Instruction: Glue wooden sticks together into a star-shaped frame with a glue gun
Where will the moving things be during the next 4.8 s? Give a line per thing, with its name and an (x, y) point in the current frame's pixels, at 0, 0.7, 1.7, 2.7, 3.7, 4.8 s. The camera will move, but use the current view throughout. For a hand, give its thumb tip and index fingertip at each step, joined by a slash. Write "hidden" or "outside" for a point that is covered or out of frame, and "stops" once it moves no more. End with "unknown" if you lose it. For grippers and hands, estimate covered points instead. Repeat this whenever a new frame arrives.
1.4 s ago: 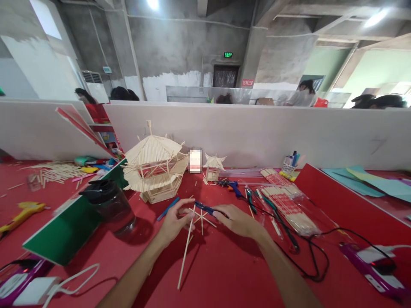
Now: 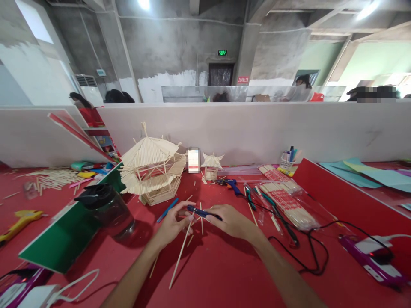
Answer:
blue cutting pliers: (202, 213) (199, 211) (203, 204) (200, 205) (234, 208) (227, 217)
long wooden stick: (181, 251) hidden (149, 237) stops
left hand: (196, 216)/(195, 206) (190, 210)/(193, 202) (193, 203)/(199, 204) (195, 205)/(200, 202) (201, 181)/(198, 177) (199, 186)/(197, 181)
right hand: (206, 216)/(203, 220) (202, 213)/(205, 221) (206, 207)/(208, 217) (204, 207)/(207, 218) (225, 209)/(229, 201) (230, 186)/(236, 184)

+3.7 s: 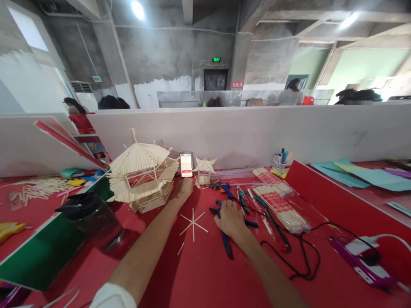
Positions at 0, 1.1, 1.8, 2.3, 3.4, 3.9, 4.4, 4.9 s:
blue cutting pliers: (222, 216) (222, 236) stops
blue hot glue gun: (225, 187) (224, 186) (228, 176) (211, 195) (210, 209) (210, 212) stops
left hand: (195, 187)/(192, 183) (192, 192)/(190, 187) (176, 219)/(178, 222) (181, 222)/(182, 226) (180, 225)/(180, 231) stops
right hand: (217, 215)/(222, 206) (223, 191)/(230, 189) (233, 183)/(232, 180) (217, 210)/(214, 205) (209, 215)/(214, 225) stops

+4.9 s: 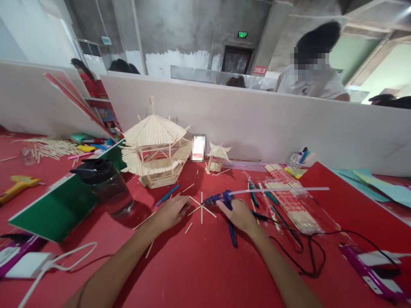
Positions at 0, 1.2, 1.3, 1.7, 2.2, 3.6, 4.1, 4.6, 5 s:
left hand: (188, 206)/(189, 209) (187, 206)/(188, 210) (187, 206)/(188, 210) (187, 206)/(187, 210) (187, 205)/(188, 211) (196, 203)/(196, 206) (199, 204)/(200, 206) stops
right hand: (218, 201)/(223, 211) (219, 202)/(222, 210) (219, 202)/(221, 210) (218, 202)/(218, 208) (219, 202)/(220, 210) (227, 197)/(230, 210) (225, 198)/(230, 211) (226, 198)/(233, 210) (226, 198)/(234, 210)

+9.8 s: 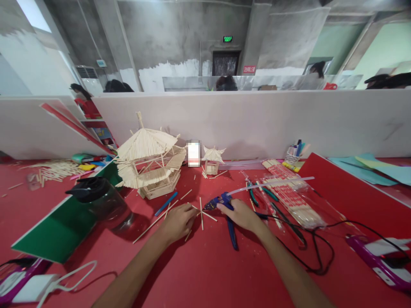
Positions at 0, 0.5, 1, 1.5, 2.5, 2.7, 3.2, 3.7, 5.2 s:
blue hot glue gun: (220, 201) (220, 201) (220, 201) (220, 201) (220, 201) (220, 201) (220, 201) (222, 200) (234, 194)
left hand: (194, 215)/(200, 215) (194, 215)/(201, 214) (191, 212)/(197, 208) (194, 213)/(199, 211) (195, 216)/(202, 211) (199, 222)/(203, 220) (201, 223)/(205, 223) (200, 223)/(204, 223) (182, 220)/(187, 220)
right hand: (218, 204)/(224, 214) (217, 204)/(224, 215) (218, 204)/(225, 215) (218, 204)/(225, 215) (217, 205)/(225, 215) (218, 205)/(225, 215) (218, 204)/(224, 214) (220, 202)/(225, 213) (232, 196)/(240, 206)

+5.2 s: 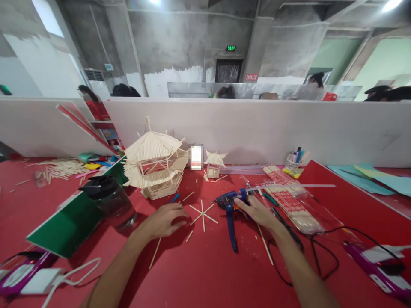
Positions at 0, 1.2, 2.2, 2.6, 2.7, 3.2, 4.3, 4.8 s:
blue hot glue gun: (235, 197) (238, 188) (241, 180) (237, 187) (237, 188) (236, 187) (228, 184) (226, 185)
left hand: (185, 221)/(189, 220) (182, 205)/(188, 202) (206, 206)/(206, 208) (187, 187)/(188, 187) (182, 186)/(184, 187) (190, 194)/(191, 198) (196, 197)/(196, 200) (202, 200)/(201, 203)
right hand: (234, 199)/(241, 209) (242, 196)/(241, 193) (244, 192)/(244, 186) (242, 196)/(241, 194) (242, 197)/(241, 196) (241, 196)/(240, 194) (234, 196)/(232, 190) (233, 196)/(231, 189)

